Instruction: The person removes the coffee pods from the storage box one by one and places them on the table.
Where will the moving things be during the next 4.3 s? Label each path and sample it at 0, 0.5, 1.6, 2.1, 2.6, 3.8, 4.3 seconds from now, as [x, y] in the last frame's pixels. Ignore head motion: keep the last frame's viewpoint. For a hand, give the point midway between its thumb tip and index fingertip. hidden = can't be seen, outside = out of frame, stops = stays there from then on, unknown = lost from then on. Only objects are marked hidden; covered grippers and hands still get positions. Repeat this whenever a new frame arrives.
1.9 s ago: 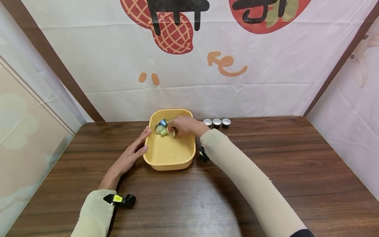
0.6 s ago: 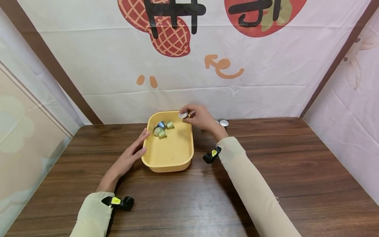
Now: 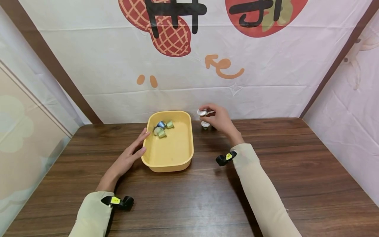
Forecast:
olive green coffee pod: [203, 113] [214, 115] [234, 117] [234, 122] stops
right hand: [191, 115] [204, 115] [223, 118] [224, 123] [224, 123] [225, 119] [223, 113]

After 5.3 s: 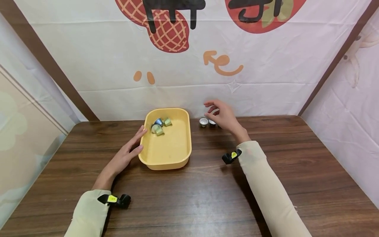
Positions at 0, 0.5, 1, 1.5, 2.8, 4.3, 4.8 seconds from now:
olive green coffee pod: [159, 131] [159, 131] [159, 131] [159, 131] [156, 137] [162, 140] [163, 140]
right hand: [197, 109] [175, 116] [164, 122] [156, 130] [152, 135] [154, 143] [155, 143]

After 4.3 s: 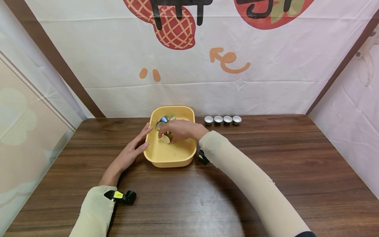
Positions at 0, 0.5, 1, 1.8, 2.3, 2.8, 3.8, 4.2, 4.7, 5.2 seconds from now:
olive green coffee pod: [167, 138] [168, 138] [171, 129] [187, 118] [201, 117] [210, 121] [213, 128] stops
right hand: [159, 141] [160, 140] [162, 132] [178, 120] [191, 120] [200, 122] [203, 129] stops

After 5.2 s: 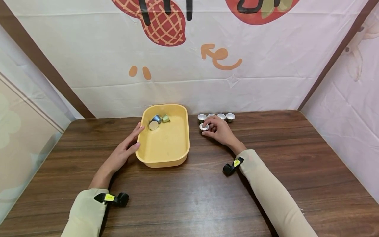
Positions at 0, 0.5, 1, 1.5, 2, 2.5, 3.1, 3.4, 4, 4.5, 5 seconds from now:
olive green coffee pod: [153, 125] [153, 125] [153, 125] [153, 125] [153, 125] [153, 125] [153, 125] [153, 125] [152, 128] [151, 132] [151, 134]
right hand: [195, 131] [195, 129] [196, 123] [187, 120] [168, 123] [154, 130] [149, 133] [148, 132] [148, 129] [147, 130] [147, 132]

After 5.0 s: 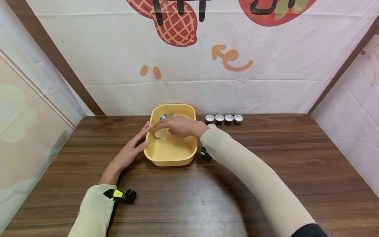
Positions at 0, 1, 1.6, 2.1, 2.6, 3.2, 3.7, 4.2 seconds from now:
olive green coffee pod: [160, 133] [167, 132] [170, 133] [170, 132] [172, 127] [181, 115] [203, 110] [219, 116]
right hand: [156, 131] [160, 133] [163, 136] [163, 136] [163, 131] [172, 118] [193, 113] [210, 118]

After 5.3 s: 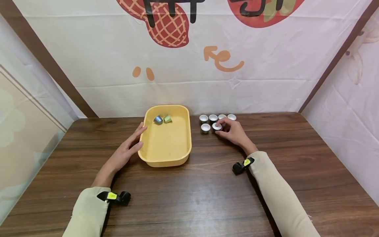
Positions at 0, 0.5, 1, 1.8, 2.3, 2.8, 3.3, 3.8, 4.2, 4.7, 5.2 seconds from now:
right hand: [209, 130] [209, 130] [208, 130] [212, 124] [205, 121] [187, 119] [169, 125] [161, 127] [160, 125] stops

